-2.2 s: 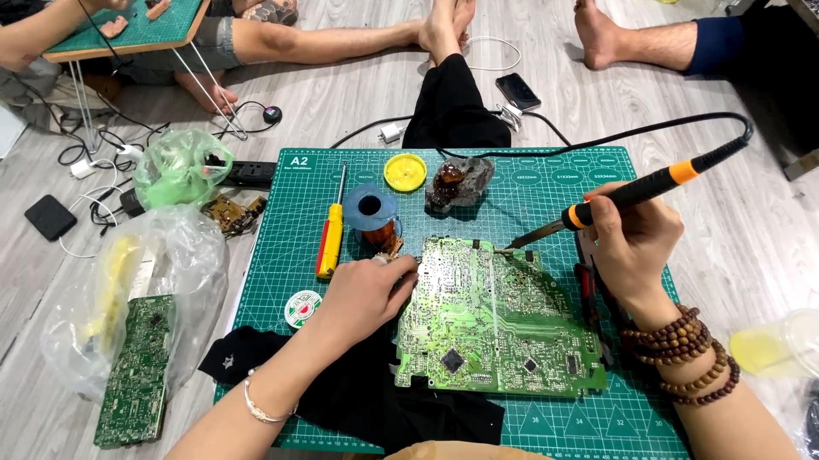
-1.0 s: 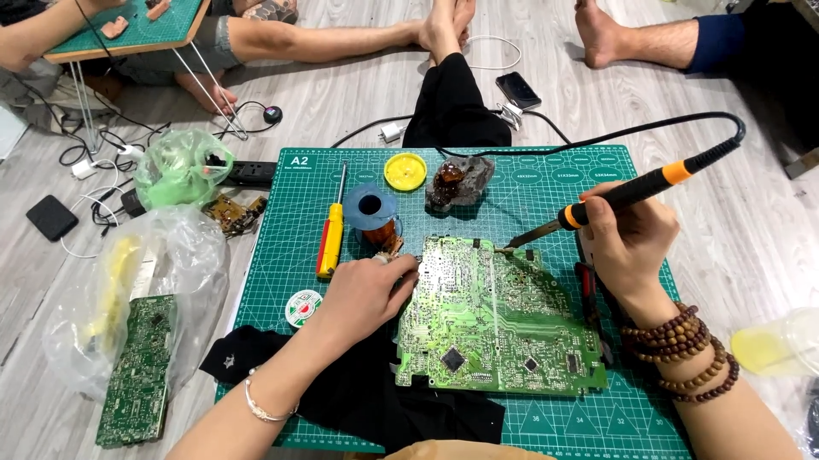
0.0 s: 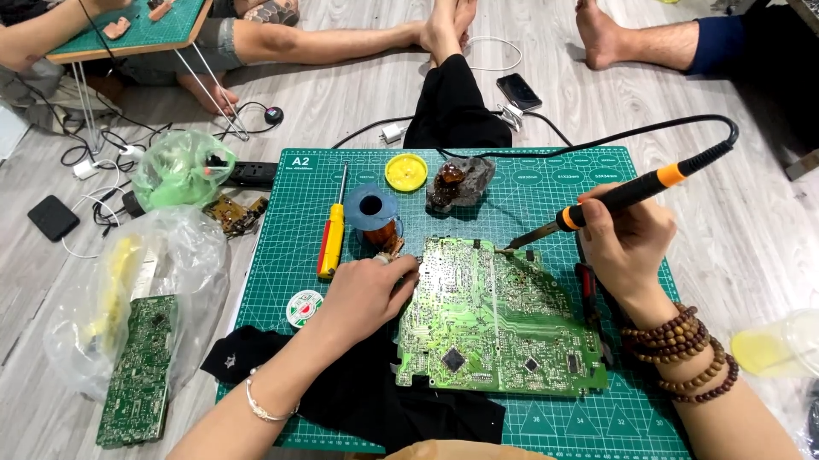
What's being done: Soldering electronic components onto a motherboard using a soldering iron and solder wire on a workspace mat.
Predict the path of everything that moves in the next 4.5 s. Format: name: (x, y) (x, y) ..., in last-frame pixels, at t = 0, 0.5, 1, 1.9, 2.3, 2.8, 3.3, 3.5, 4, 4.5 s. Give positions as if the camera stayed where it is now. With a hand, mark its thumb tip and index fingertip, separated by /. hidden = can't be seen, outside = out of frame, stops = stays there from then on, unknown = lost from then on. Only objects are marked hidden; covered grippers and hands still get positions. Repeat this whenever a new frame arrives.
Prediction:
black and orange soldering iron: (619, 197) (615, 202) (600, 202) (588, 184) (586, 182) (579, 182) (574, 180) (580, 185) stops
right hand: (584, 203)/(584, 202) (579, 208)/(581, 204) (569, 206)/(568, 199) (558, 201)/(558, 186) (556, 199)/(556, 184) (549, 198)/(548, 185) (542, 197)/(543, 180) (547, 202)/(546, 186) (556, 213)/(562, 190) (550, 210)/(561, 190)

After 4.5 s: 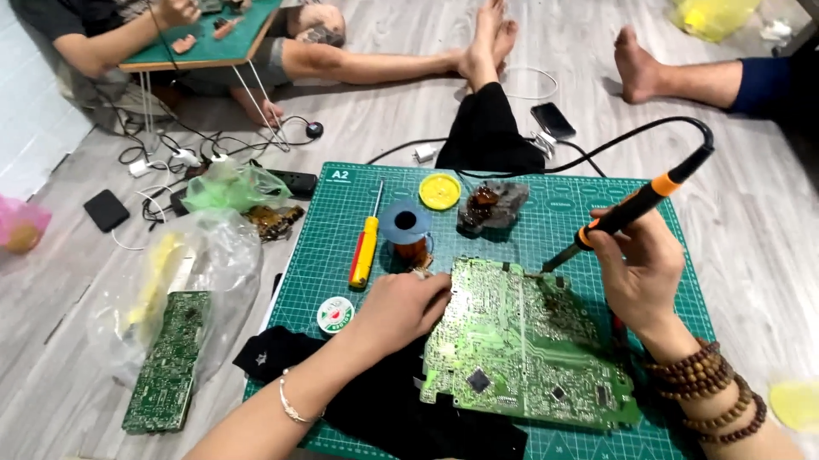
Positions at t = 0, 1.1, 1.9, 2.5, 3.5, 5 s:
right hand: (588, 234)/(600, 215) (584, 229)/(592, 214) (583, 228)/(583, 214) (589, 241)/(599, 228) stops

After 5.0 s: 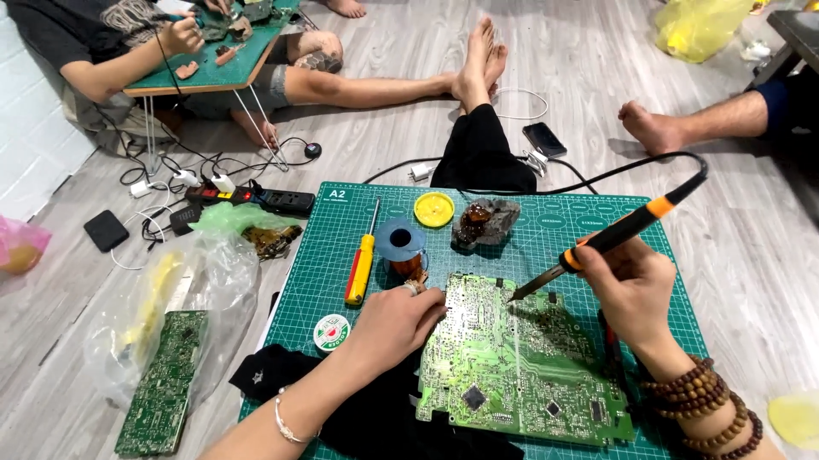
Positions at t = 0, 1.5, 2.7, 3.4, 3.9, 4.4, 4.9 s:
black and orange soldering iron: (614, 234) (590, 266) (596, 264) stops
right hand: (580, 254)/(584, 246) (558, 270)/(559, 271) (568, 265)/(569, 269) stops

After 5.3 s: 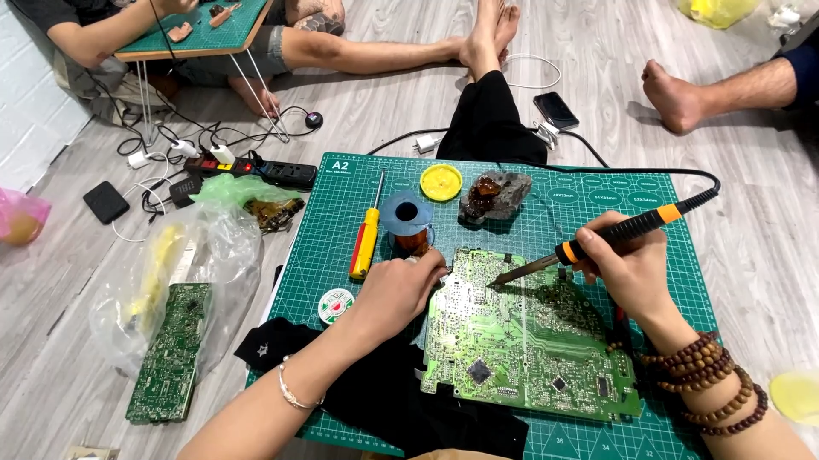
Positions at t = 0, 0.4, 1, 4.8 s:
black and orange soldering iron: (610, 236) (613, 236) (615, 238) (637, 231)
right hand: (580, 236)/(581, 243) (582, 236)/(582, 243) (586, 232)/(578, 245) (638, 228)/(631, 189)

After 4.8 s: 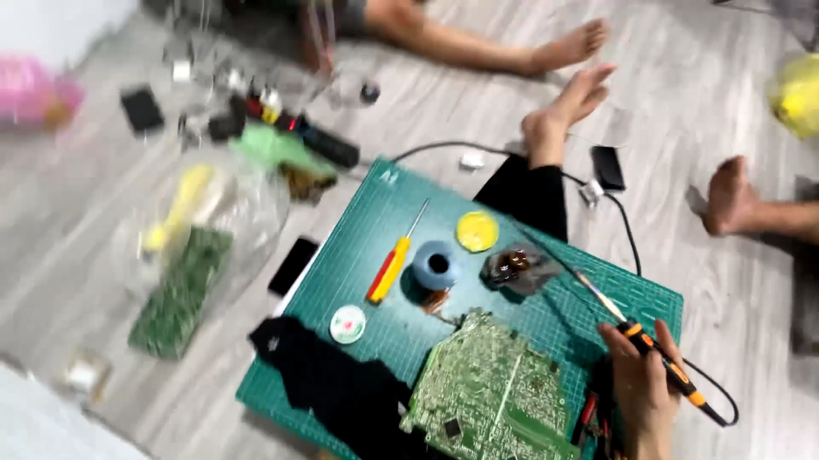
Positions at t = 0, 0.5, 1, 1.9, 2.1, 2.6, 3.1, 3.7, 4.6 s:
black and orange soldering iron: (650, 350) (637, 356) (658, 362) (640, 363) (645, 362) (636, 364) (632, 367) (611, 367) (606, 368)
right hand: (654, 350)/(661, 314) (668, 367)/(643, 325) (696, 362)/(641, 341) (654, 363)/(629, 351) (655, 359)/(628, 348) (660, 358)/(616, 337) (639, 359)/(615, 348) (613, 362)/(592, 355) (603, 362)/(584, 353)

